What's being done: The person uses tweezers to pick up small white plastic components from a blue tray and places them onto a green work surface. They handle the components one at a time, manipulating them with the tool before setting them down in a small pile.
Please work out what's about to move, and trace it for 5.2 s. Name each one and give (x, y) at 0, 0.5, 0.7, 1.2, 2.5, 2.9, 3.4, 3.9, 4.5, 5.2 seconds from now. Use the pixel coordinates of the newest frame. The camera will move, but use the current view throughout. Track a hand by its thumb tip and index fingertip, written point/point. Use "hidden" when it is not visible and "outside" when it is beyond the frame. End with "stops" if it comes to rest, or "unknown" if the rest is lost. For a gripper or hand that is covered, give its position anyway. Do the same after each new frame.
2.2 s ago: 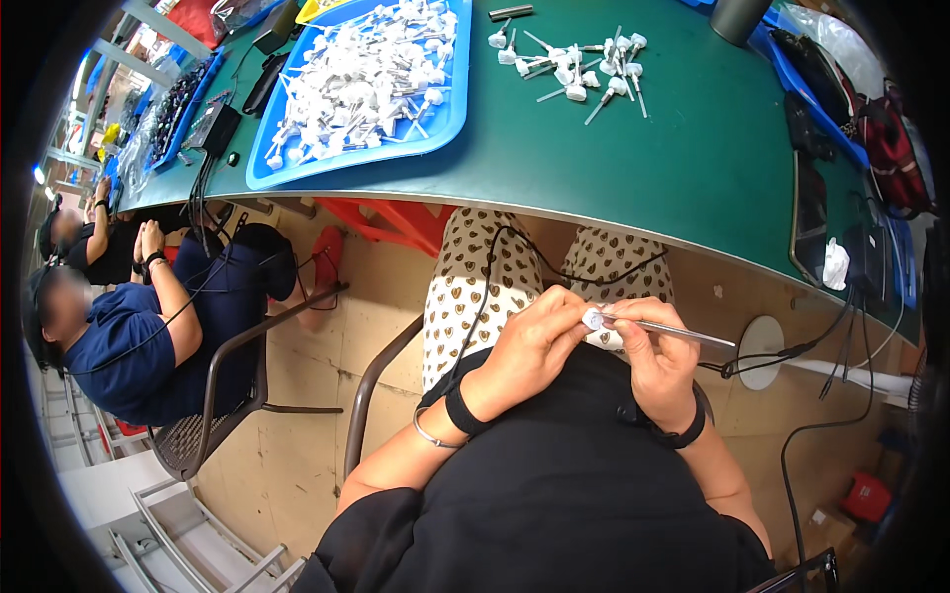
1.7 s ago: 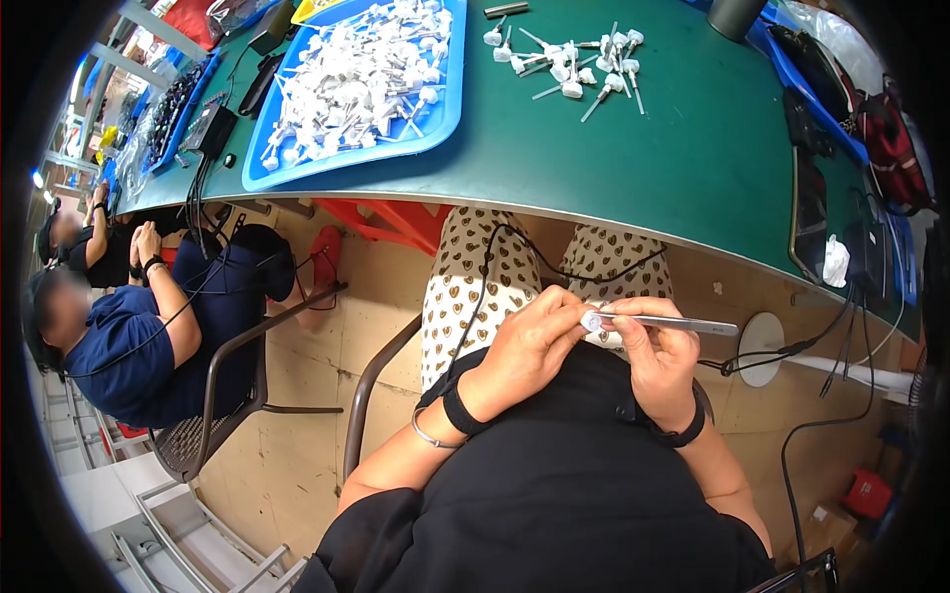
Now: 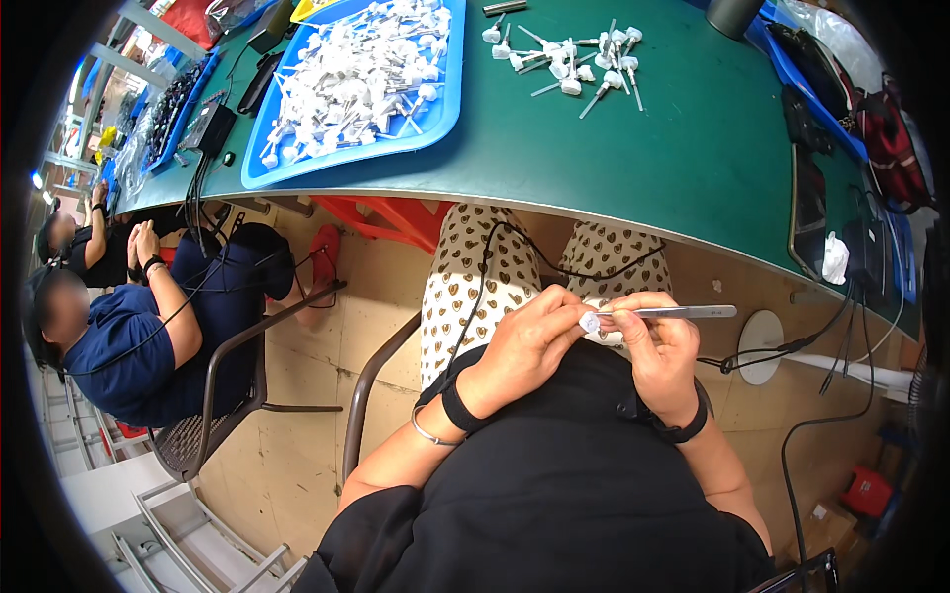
metal tweezers: (668, 313) (660, 322) (672, 327) (666, 326) (663, 329) (665, 343) (664, 338) (664, 334) (664, 336) (660, 343)
right hand: (616, 311)/(614, 308) (607, 319)/(609, 312) (613, 323)/(617, 310) (610, 322)/(612, 313) (605, 330)/(610, 320) (601, 334)/(611, 319) (604, 331)/(610, 318) (604, 329)/(610, 315) (603, 328)/(608, 320) (600, 336)/(604, 323)

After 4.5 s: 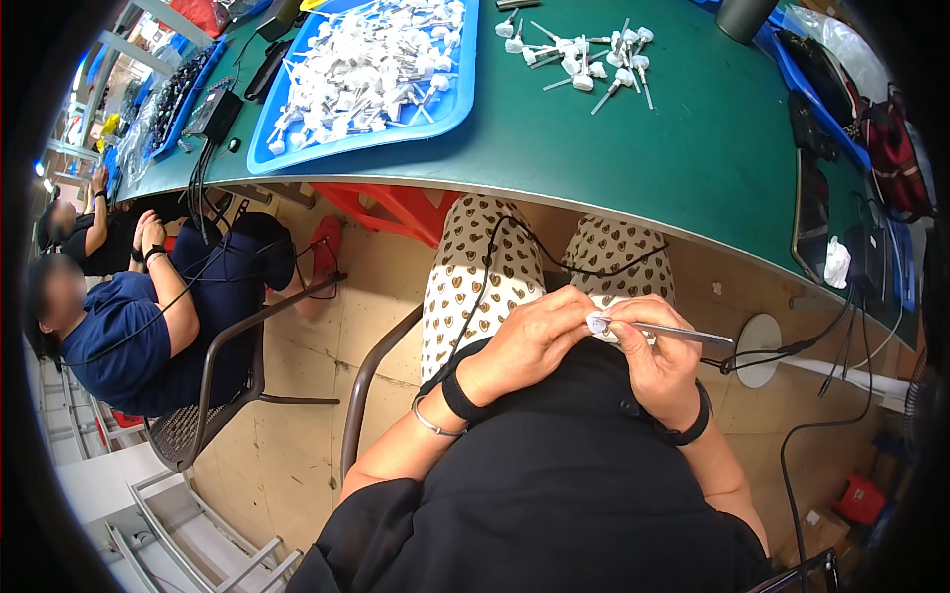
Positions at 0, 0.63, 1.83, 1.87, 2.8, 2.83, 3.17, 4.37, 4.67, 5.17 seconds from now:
metal tweezers: (669, 332) (665, 339) (706, 316) (710, 317) (673, 325) (672, 325) (670, 324) (656, 332) (664, 326) (665, 322)
white plastic component with stem: (623, 77) (623, 77) hidden hidden (587, 314) stops
left hand: (590, 331)/(604, 317) (586, 334)/(594, 321) (604, 80)/(589, 72) (608, 80)/(592, 73) (586, 318)/(585, 309) stops
right hand: (609, 323)/(614, 315) (605, 331)/(610, 318) (657, 311)/(664, 292) (657, 312)/(663, 293) (619, 323)/(621, 305) (618, 322)/(620, 306) (614, 317)/(617, 306) (606, 319)/(609, 311) stops

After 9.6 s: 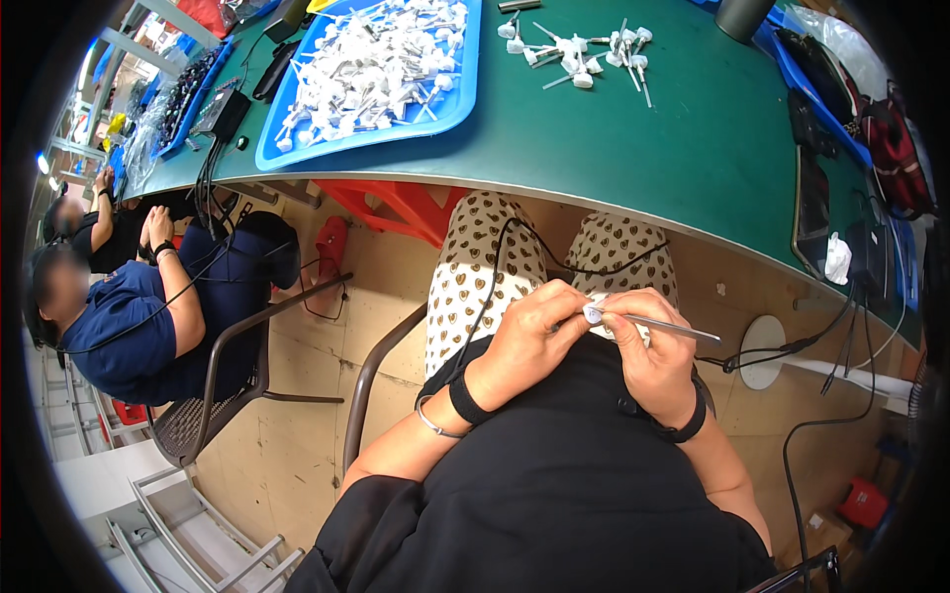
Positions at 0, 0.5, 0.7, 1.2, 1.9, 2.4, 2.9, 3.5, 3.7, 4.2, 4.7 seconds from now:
metal tweezers: (661, 325) (668, 320) (685, 308) (698, 310) (710, 304) (684, 321) (670, 324) (667, 318) stops
white plastic component with stem: (592, 313) (585, 307) (570, 284) hidden hidden hidden hidden hidden hidden hidden hidden
white plastic component with stem: (582, 80) (582, 80) (582, 80) hidden hidden (590, 304) (590, 314) stops
left hand: (588, 321)/(589, 307) (583, 314)/(586, 305) (567, 282)/(572, 273) (488, 60)/(498, 28) (634, 61)/(624, 45) (585, 305)/(589, 295) (589, 318)/(584, 311) (581, 317)/(581, 312) stops
right hand: (604, 315)/(608, 306) (613, 317)/(616, 300) (638, 307)/(642, 288) (651, 305)/(650, 284) (673, 301)/(674, 281) (632, 320)/(638, 296) (614, 318)/(616, 305) (613, 312)/(614, 306) stops

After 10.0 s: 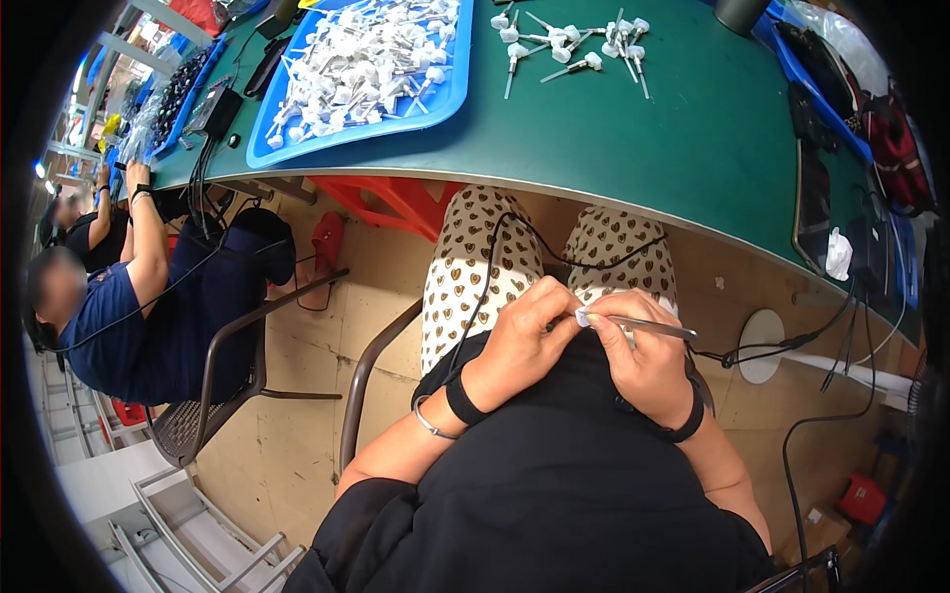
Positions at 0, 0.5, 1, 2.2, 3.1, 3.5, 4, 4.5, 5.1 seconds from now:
metal tweezers: (644, 325) (667, 304) (677, 315) (686, 314) (665, 313) (665, 305) stops
white plastic component with stem: (583, 317) (578, 310) (367, 55) hidden hidden hidden hidden hidden hidden
white plastic component with stem: (594, 61) (594, 61) (594, 61) (583, 291) (584, 310) stops
left hand: (578, 320)/(578, 312) (583, 315)/(577, 313) (373, 60)/(368, 51) (577, 308)/(582, 296) (585, 313)/(578, 306) stops
right hand: (593, 315)/(596, 312) (617, 304)/(619, 290) (621, 312)/(626, 296) (636, 309)/(639, 286) (608, 310)/(612, 299) stops

